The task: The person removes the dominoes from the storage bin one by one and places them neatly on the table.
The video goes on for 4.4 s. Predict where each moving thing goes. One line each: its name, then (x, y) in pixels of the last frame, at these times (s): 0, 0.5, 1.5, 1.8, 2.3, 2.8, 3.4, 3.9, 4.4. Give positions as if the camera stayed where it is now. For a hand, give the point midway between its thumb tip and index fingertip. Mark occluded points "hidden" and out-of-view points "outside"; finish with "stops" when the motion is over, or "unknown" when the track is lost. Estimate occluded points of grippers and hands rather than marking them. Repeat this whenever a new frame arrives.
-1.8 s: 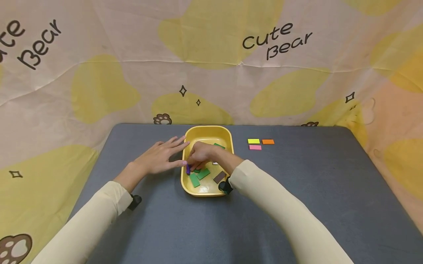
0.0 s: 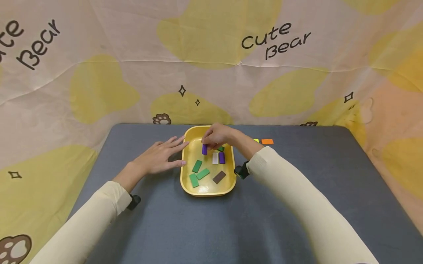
purple domino: (205, 150) (216, 143) (251, 135) (261, 139) (267, 145) stops
right hand: (200, 143) (213, 138) (253, 133) (262, 137) (269, 141) (270, 145) stops

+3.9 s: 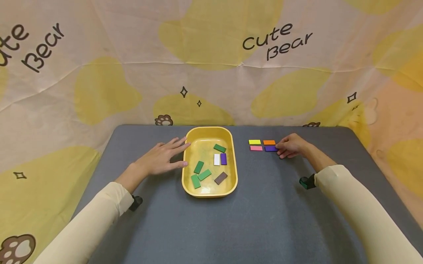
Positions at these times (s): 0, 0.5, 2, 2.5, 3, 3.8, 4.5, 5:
dark green domino: (199, 167) (199, 167) (199, 167) (199, 167) (199, 167) (197, 167) (191, 170) (189, 171)
right hand: (274, 148) (274, 147) (227, 135) (211, 147) (203, 153) (193, 154) (189, 157) (186, 162)

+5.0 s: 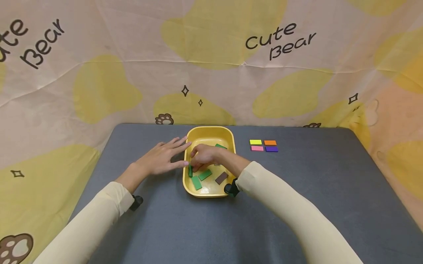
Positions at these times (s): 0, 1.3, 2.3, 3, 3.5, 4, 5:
dark green domino: (190, 171) (192, 174) (207, 155) (226, 143) (244, 138) (257, 147) (258, 155)
right hand: (187, 162) (186, 164) (203, 149) (225, 138) (246, 136) (259, 145) (261, 153)

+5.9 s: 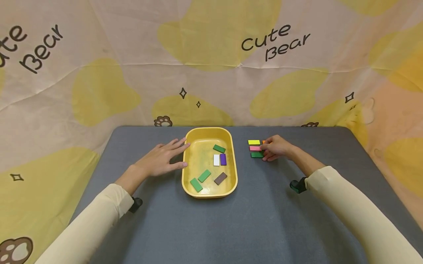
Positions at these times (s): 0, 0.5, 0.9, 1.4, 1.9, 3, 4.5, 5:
right hand: (258, 149) (258, 146) (251, 132) (229, 133) (215, 149) (193, 170) (184, 177) (186, 186)

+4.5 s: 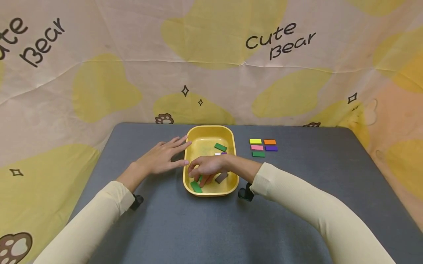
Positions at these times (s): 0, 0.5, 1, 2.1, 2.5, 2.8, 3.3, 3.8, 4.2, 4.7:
light green domino: (196, 187) (195, 189) (194, 189) (200, 184) (207, 172) (214, 165) (238, 149) (261, 138) (270, 142) (273, 149)
right hand: (186, 176) (188, 185) (188, 188) (194, 185) (200, 173) (208, 165) (231, 148) (254, 135) (265, 139) (273, 146)

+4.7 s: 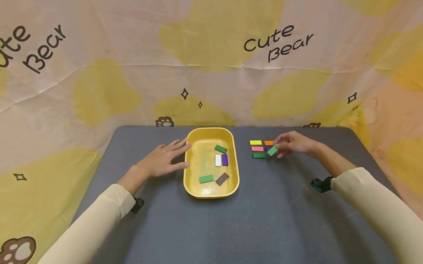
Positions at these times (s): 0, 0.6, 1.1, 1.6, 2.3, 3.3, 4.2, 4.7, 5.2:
right hand: (273, 147) (275, 153) (275, 154) (276, 155) (277, 156) (277, 156) (247, 136) (225, 134) (216, 139)

